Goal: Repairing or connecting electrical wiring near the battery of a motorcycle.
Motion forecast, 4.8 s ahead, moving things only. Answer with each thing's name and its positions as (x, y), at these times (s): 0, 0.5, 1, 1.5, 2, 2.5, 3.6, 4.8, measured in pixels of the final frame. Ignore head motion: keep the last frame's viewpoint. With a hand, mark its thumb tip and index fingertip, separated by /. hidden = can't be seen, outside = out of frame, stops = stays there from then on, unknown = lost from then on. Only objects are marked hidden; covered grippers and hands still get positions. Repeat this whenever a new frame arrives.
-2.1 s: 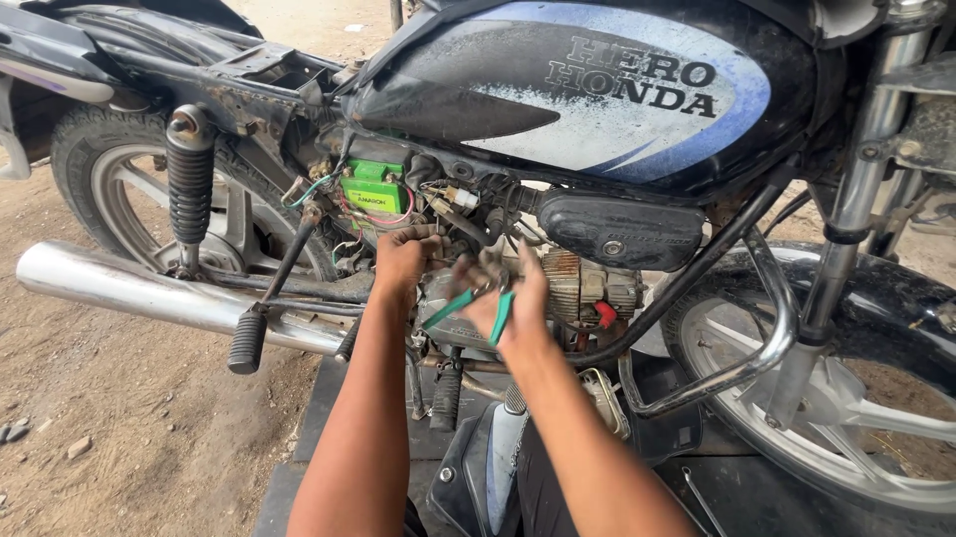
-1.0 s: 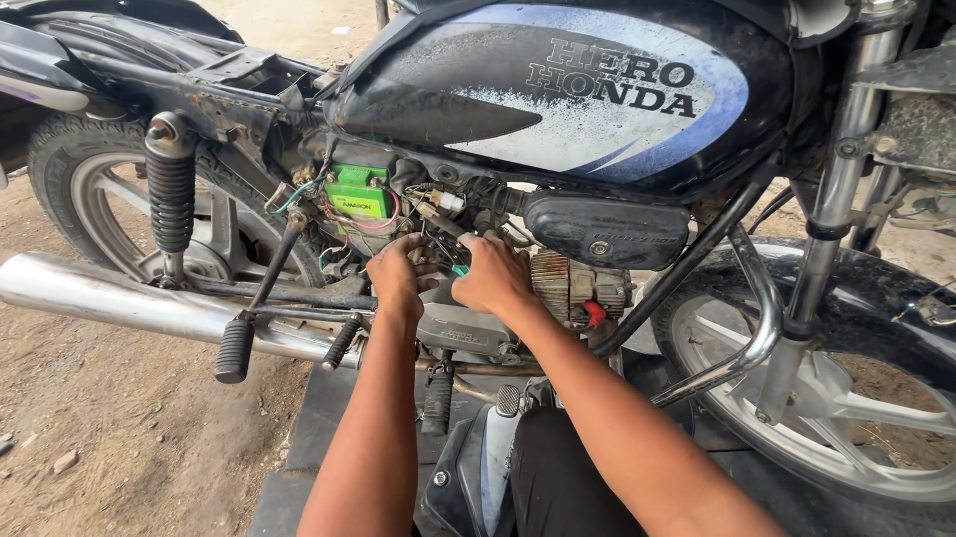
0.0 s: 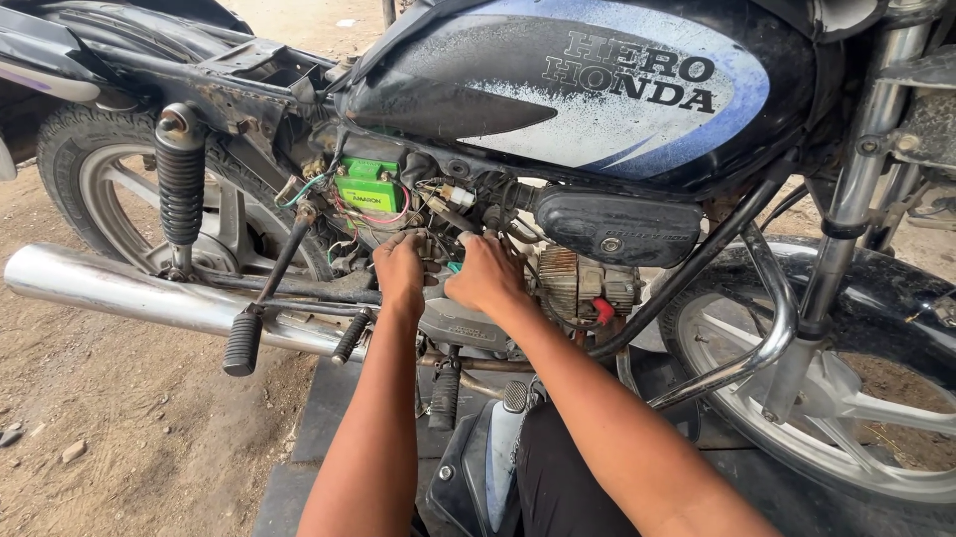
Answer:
green-handled wire cutters: (456, 265) (461, 243) (458, 252) (462, 246) (461, 244) (461, 253) stops
left hand: (415, 234)/(429, 231) (425, 226)/(419, 227) (423, 234)/(428, 230) (429, 226)/(429, 235) (414, 231)/(410, 219) (429, 232)/(421, 232) (452, 241)/(442, 249) (454, 238)/(434, 258)
right hand: (465, 283)/(469, 233) (465, 262)/(457, 236) (477, 268)/(458, 235) (479, 264)/(462, 229) (469, 262)/(461, 228) (475, 267)/(462, 231) stops

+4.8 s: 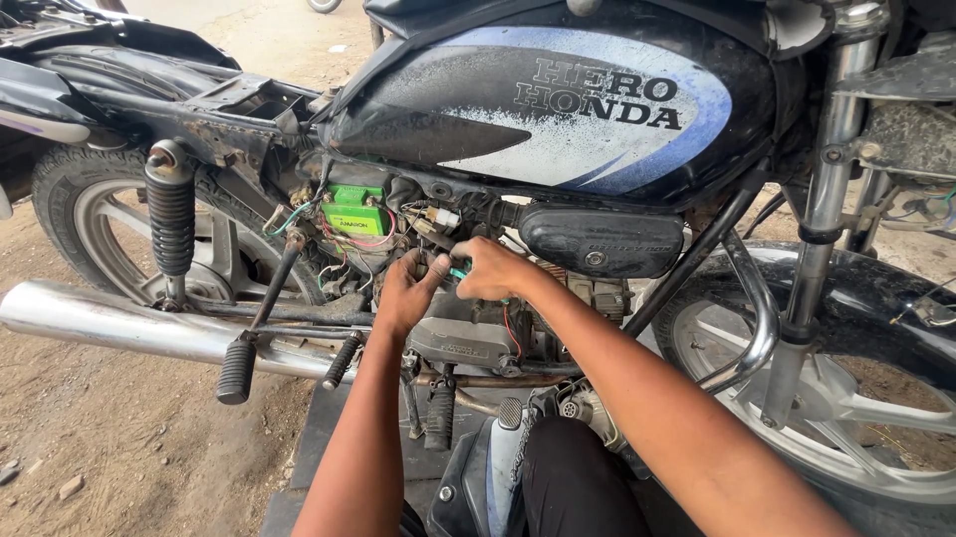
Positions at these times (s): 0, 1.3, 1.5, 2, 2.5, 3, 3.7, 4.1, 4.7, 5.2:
green-handled wire cutters: (459, 272) (467, 260) (467, 266) (469, 265) (473, 259) (472, 259) (468, 265) (466, 265) (469, 266) (485, 303)
right hand: (473, 291)/(456, 261) (471, 278)/(457, 259) (470, 282)/(460, 249) (481, 279)/(459, 247) (478, 277)/(462, 251) (472, 277)/(458, 255) (474, 277)/(458, 245) (479, 276)/(458, 246) (474, 284)/(457, 262) (488, 324)/(481, 310)

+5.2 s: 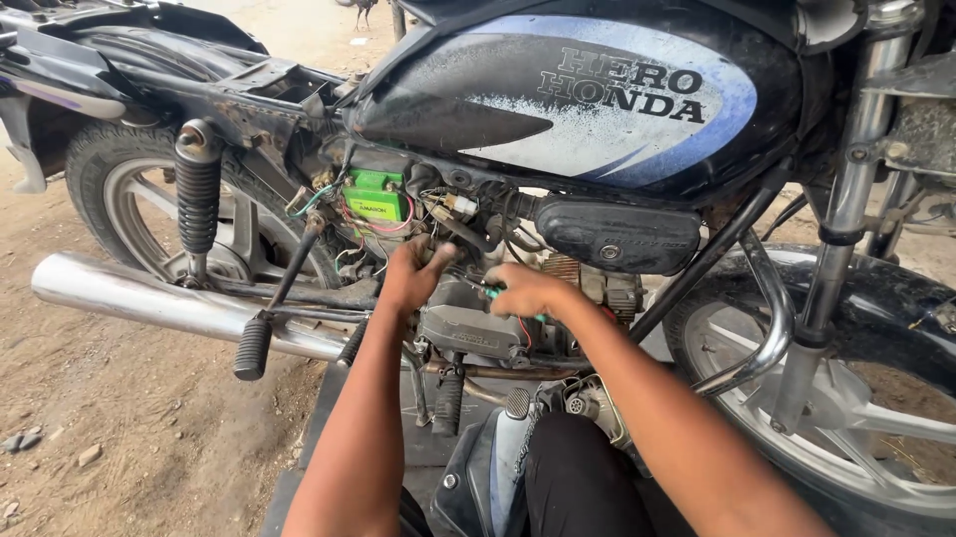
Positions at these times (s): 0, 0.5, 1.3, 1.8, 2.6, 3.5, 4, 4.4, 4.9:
green-handled wire cutters: (496, 294) (501, 298) (471, 271) (481, 258) (481, 262) (482, 257) (483, 245) (481, 243) (475, 240)
left hand: (452, 250)/(432, 266) (429, 253)/(440, 242) (424, 250)/(442, 261) (454, 250)/(449, 267) (458, 250)/(443, 278) (459, 238)/(460, 262) (472, 250)/(456, 262) (469, 249)/(444, 272) (457, 231)/(442, 254)
right hand: (498, 315)/(492, 301) (498, 321)/(490, 287) (486, 285)/(473, 250) (491, 272)/(475, 242) (492, 275)/(472, 248) (498, 270)/(485, 249) (495, 266)/(487, 254) (492, 263)/(478, 240) (480, 255)/(478, 242)

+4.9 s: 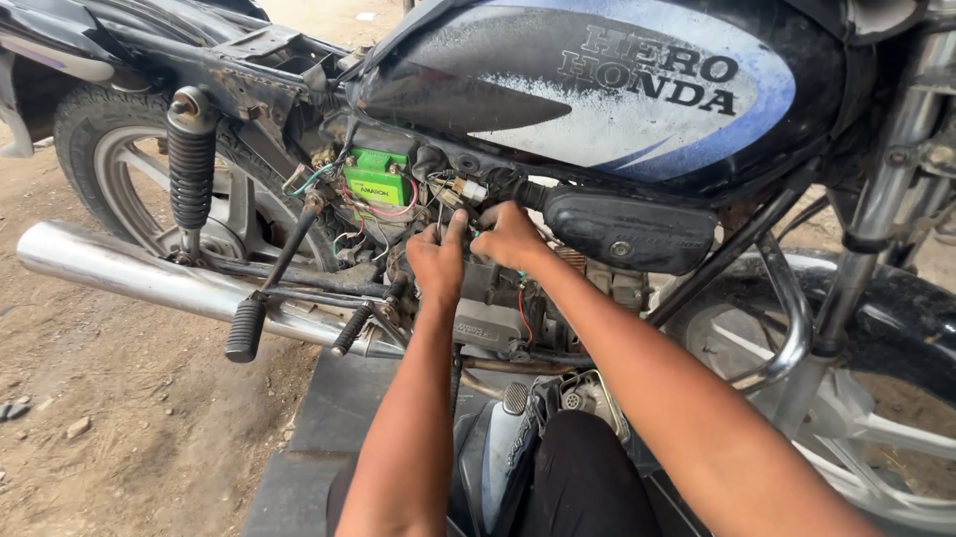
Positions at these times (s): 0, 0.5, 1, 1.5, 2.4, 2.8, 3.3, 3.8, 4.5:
green-handled wire cutters: (478, 227) (510, 293) (506, 314) (495, 305) (490, 309) (478, 327) (490, 291) (486, 266) (506, 326)
left hand: (460, 216)/(444, 239) (477, 256)/(448, 257) (464, 259)/(443, 254) (421, 237)/(432, 244) (417, 241)/(428, 244) (431, 248)/(431, 240) (432, 249)/(431, 235) (431, 246)/(427, 232) (468, 441)/(481, 441)
right hand: (482, 242)/(481, 228) (496, 305)/(483, 285) (488, 327)/(481, 308) (469, 259)/(469, 268) (489, 259)/(486, 277) (493, 304)/(460, 284) (472, 294)/(463, 281) (465, 271)/(453, 266) (486, 337)/(475, 323)

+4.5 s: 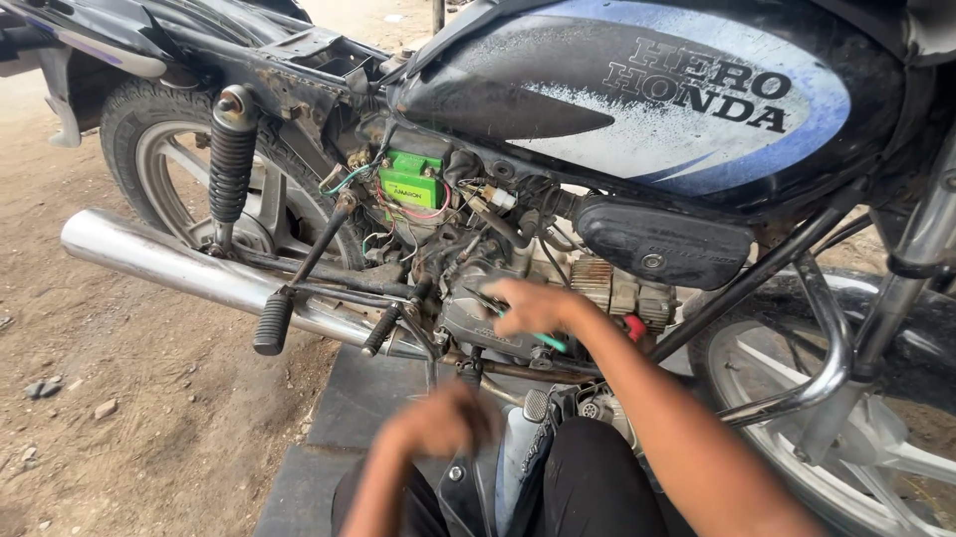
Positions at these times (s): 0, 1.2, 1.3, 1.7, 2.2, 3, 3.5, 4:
green-handled wire cutters: (520, 324) (526, 308) (517, 331) (514, 298) (497, 254) (491, 261) (508, 305) (463, 287)
left hand: (476, 438)/(489, 439) (470, 218)/(466, 217) (465, 220)/(466, 214) (451, 201)/(460, 206) (451, 198)/(461, 208) (465, 202)/(460, 208) (451, 208)/(458, 211) (445, 222)/(447, 208)
right hand: (499, 334)/(488, 319) (538, 282)/(511, 278) (527, 311)/(502, 313) (503, 302)/(516, 257) (496, 265)/(505, 222) (486, 267)/(495, 238) (492, 264)/(496, 263) (456, 228)/(455, 227)

